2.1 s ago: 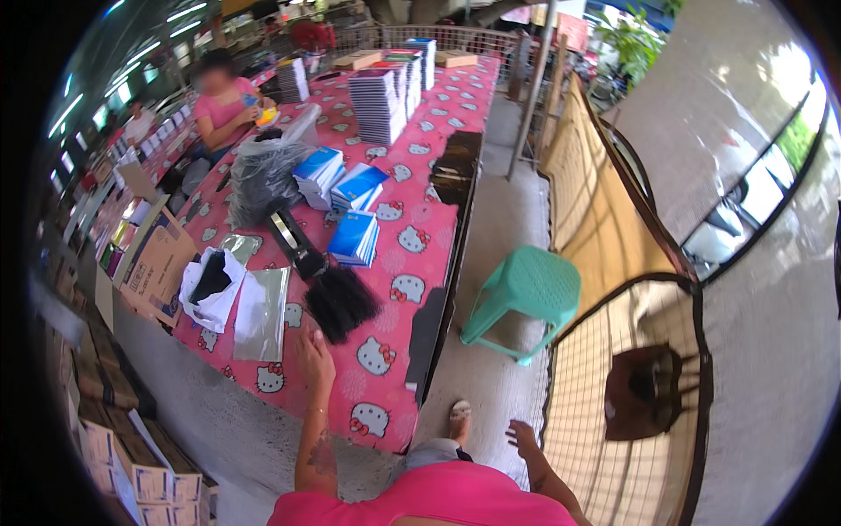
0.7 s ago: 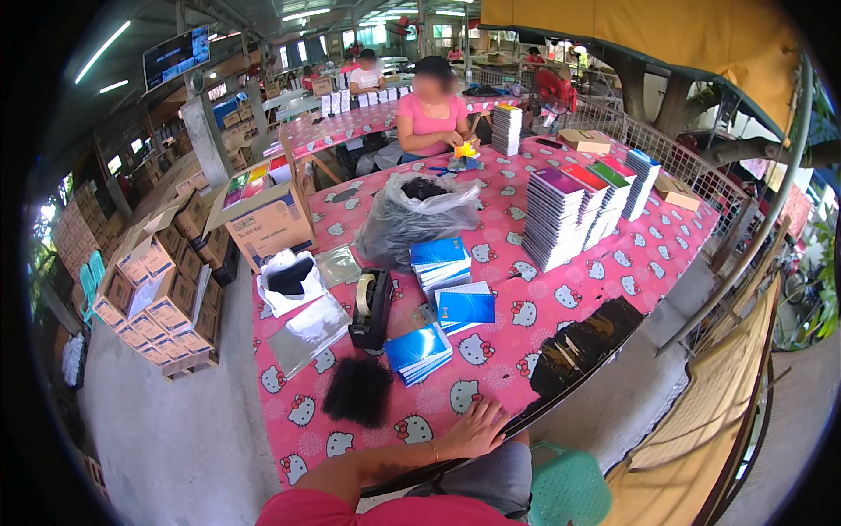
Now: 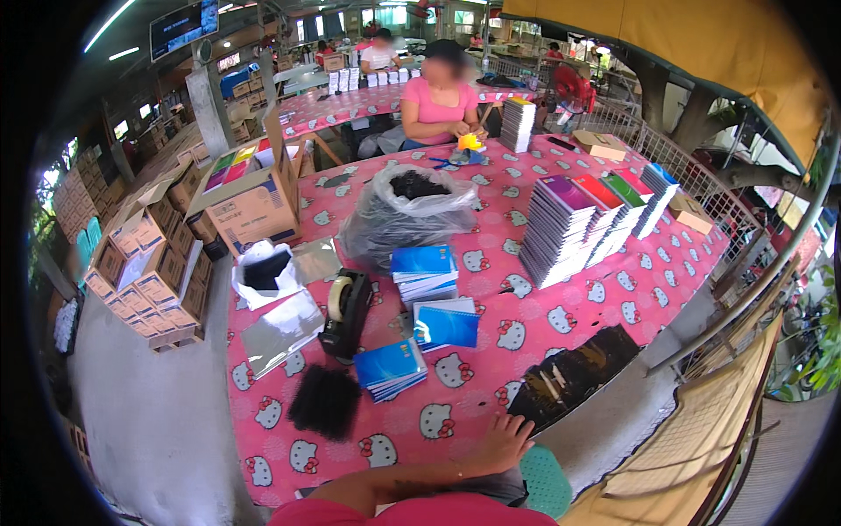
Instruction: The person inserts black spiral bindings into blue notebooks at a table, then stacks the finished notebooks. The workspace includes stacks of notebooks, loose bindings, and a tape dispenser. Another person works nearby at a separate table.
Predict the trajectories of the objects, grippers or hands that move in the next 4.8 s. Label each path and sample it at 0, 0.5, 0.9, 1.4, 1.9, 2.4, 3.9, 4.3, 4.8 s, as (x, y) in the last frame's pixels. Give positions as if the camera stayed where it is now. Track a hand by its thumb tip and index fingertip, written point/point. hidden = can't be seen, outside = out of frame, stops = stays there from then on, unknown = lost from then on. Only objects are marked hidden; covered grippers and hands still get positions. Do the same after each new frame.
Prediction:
blue notebook: (388, 363) (388, 363) (388, 363) (388, 363) (388, 363) (388, 363) (474, 405) (472, 407) (467, 414)
left hand: (535, 446)/(534, 423) (529, 431)/(533, 403) (529, 428)/(533, 400) (526, 426)/(530, 401) (528, 425)/(531, 399) (466, 403)/(461, 384) (451, 412)/(444, 392) (361, 397)/(355, 390) (370, 401)/(361, 391)
right hand: (541, 456)/(529, 460) (549, 443)/(539, 449) (550, 439)/(540, 444) (549, 413)/(542, 421) (546, 418)/(542, 425) (540, 468)/(532, 468) (476, 399)/(473, 379) (477, 405)/(474, 391) (476, 413)/(466, 403)

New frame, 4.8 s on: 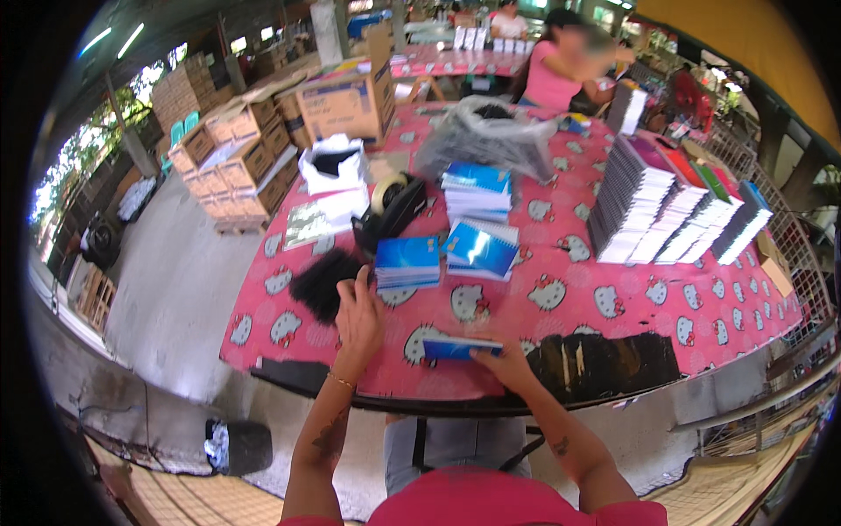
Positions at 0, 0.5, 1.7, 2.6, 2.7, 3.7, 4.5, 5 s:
blue notebook: (461, 350) (460, 349) (458, 349) (461, 356) (461, 360) (456, 358) (458, 352) (449, 363)
black spiral binding: (359, 285) (416, 344) (400, 351) (398, 348) (401, 347) (434, 337) (444, 336) (442, 352)
left hand: (370, 292)/(365, 277) (425, 347)/(422, 326) (412, 352)/(411, 340) (416, 348)/(415, 338) (416, 349)/(415, 338) (433, 359)/(417, 327) (456, 372)/(434, 330) (456, 377)/(445, 339)
right hand: (473, 357)/(468, 342) (467, 352)/(464, 340) (472, 354)/(464, 339) (473, 363)/(467, 349) (473, 364)/(467, 350) (462, 357)/(458, 341) (466, 356)/(460, 341) (460, 365)/(453, 350)

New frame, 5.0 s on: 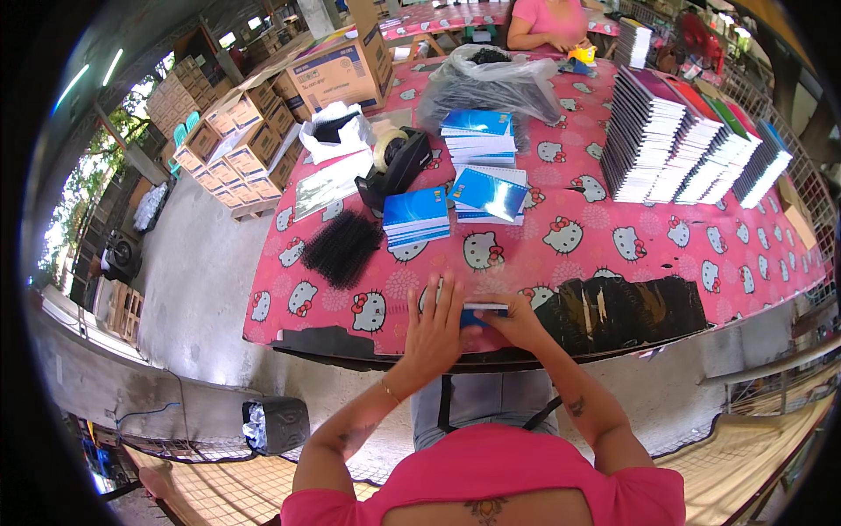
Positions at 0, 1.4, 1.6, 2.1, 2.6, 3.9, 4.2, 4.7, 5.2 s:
blue notebook: (465, 314) (464, 311) (463, 314) (462, 317) (464, 317) (479, 302) (587, 251) (596, 248) (596, 248)
blue notebook: (415, 206) (415, 206) (415, 206) (415, 206) (415, 206) (415, 206) (416, 207) (488, 297) (487, 303)
black spiral binding: (459, 304) (462, 292) (462, 300) (461, 309) hidden (481, 290) (564, 254) (580, 251) (580, 251)
left hand: (475, 329)/(461, 291) (485, 335)/(457, 291) (486, 322)/(455, 276) (497, 343)/(476, 296) (486, 325)/(481, 290) (485, 309)/(486, 292) (442, 230)/(441, 208) (466, 289)/(476, 272) (377, 249)/(371, 244)
right hand: (479, 316)/(471, 302) (475, 313)/(471, 305) (475, 311)/(471, 303) (480, 327)/(472, 309) (480, 325)/(471, 308) (503, 297)/(508, 277) (595, 252)/(604, 228) (502, 302)/(508, 268) (497, 307)/(496, 286)

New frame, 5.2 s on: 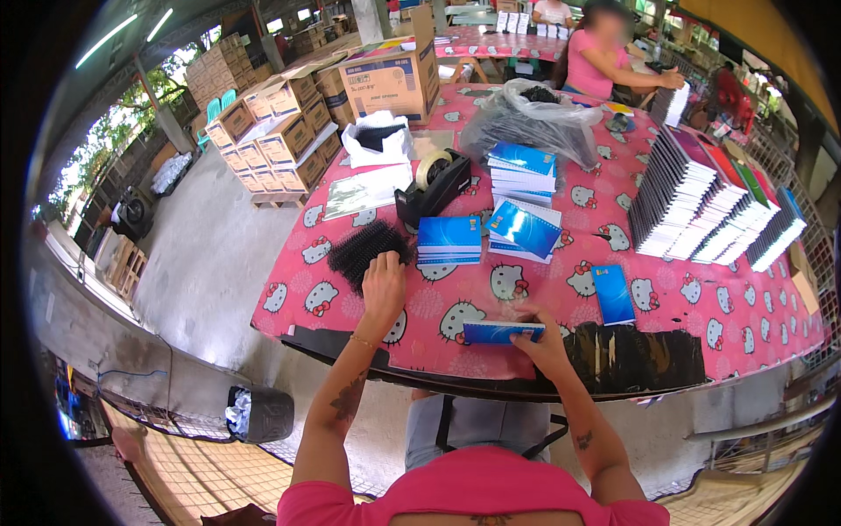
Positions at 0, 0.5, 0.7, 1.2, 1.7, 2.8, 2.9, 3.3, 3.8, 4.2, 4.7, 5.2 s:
black spiral binding: (384, 255) (427, 308) (423, 298) (445, 326) (446, 316) (474, 312) (481, 320) (500, 320) (493, 325) (497, 327) stops
left hand: (402, 265)/(397, 259) (438, 317)/(432, 306) (437, 311)/(434, 297) (454, 325)/(456, 316) (456, 318)/(452, 316) (492, 358)/(482, 315) (492, 346)/(477, 300) (511, 373)/(499, 324) (499, 355)/(499, 315) (516, 364)/(505, 315) (514, 371)/(507, 326) (510, 346)/(510, 333)
right hand: (512, 339)/(514, 319) (516, 342)/(512, 324) (516, 342)/(512, 326) (517, 341)/(512, 326) (515, 342)/(510, 328) (516, 342)/(514, 326) (511, 346)/(508, 331) (512, 347)/(510, 331) (505, 349)/(501, 336) (504, 345)/(500, 333) (505, 349)/(499, 329) (501, 352)/(497, 338)

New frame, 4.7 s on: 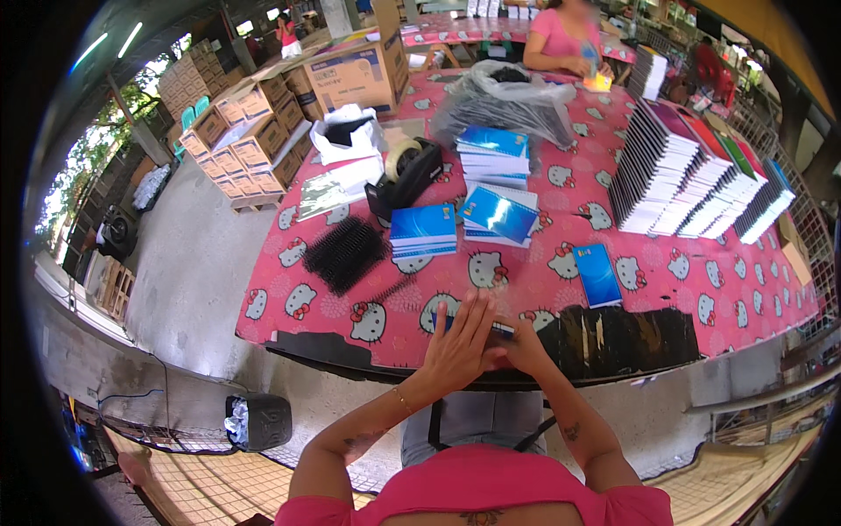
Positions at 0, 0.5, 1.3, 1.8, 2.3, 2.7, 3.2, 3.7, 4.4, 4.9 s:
blue notebook: (473, 327) (475, 332) (475, 331) (478, 338) (594, 264) (595, 276) stops
blue notebook: (423, 221) (423, 221) (423, 221) (423, 221) (419, 220) (494, 315) (491, 321) (490, 321) (494, 338) (496, 335)
black spiral binding: (474, 321) (479, 323) (486, 326) (490, 329) (610, 261) (613, 275) stops
black spiral binding: (390, 292) (390, 292) (390, 292) (390, 292) (390, 292) (390, 292) (385, 278) (425, 317) (435, 326) (452, 320)
left hand: (500, 360)/(489, 314) (494, 335)/(493, 322) (492, 335)/(496, 321) (494, 338)/(500, 325) (418, 239)/(423, 224) (466, 309)/(479, 289) (400, 283)/(398, 265) (438, 315)/(439, 303) (459, 333)/(460, 313) (470, 328)/(463, 306)
right hand: (489, 337)/(482, 317) (486, 341)/(481, 327) (502, 341)/(496, 320) (512, 327)/(516, 322) (584, 299)/(588, 279) (520, 329)/(527, 299) (502, 332)/(497, 313) (499, 330)/(493, 313) (506, 341)/(501, 328) (511, 337)/(508, 321)

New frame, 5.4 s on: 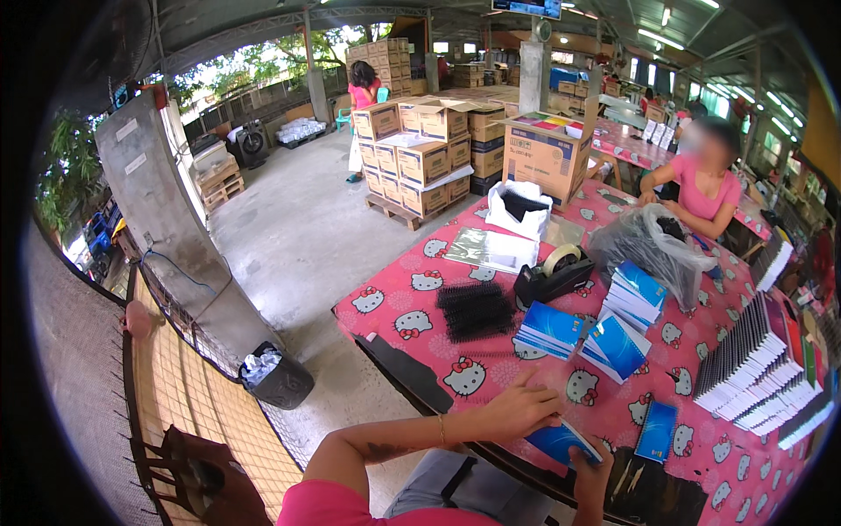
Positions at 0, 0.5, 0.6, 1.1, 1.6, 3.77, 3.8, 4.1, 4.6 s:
blue notebook: (562, 442) (571, 443) (571, 444) (580, 440) (578, 438) (562, 442) (562, 443) (558, 439) (565, 443)
black spiral binding: (553, 414) (571, 411) (572, 416) (585, 418) (586, 421) hidden hidden hidden (583, 441)
left hand: (551, 424)/(556, 411) (560, 454)/(572, 410) (565, 454)/(577, 404) (567, 465)/(586, 410) (571, 471)/(594, 416) (571, 467)/(593, 444) (573, 467)/(593, 446) (568, 461)/(586, 446) (576, 452)/(586, 442)
right hand: (570, 450)/(576, 440) (582, 449)/(590, 437) (583, 447)/(591, 437) (590, 446)/(594, 437) (587, 445)/(589, 442) (573, 456)/(578, 445) stops

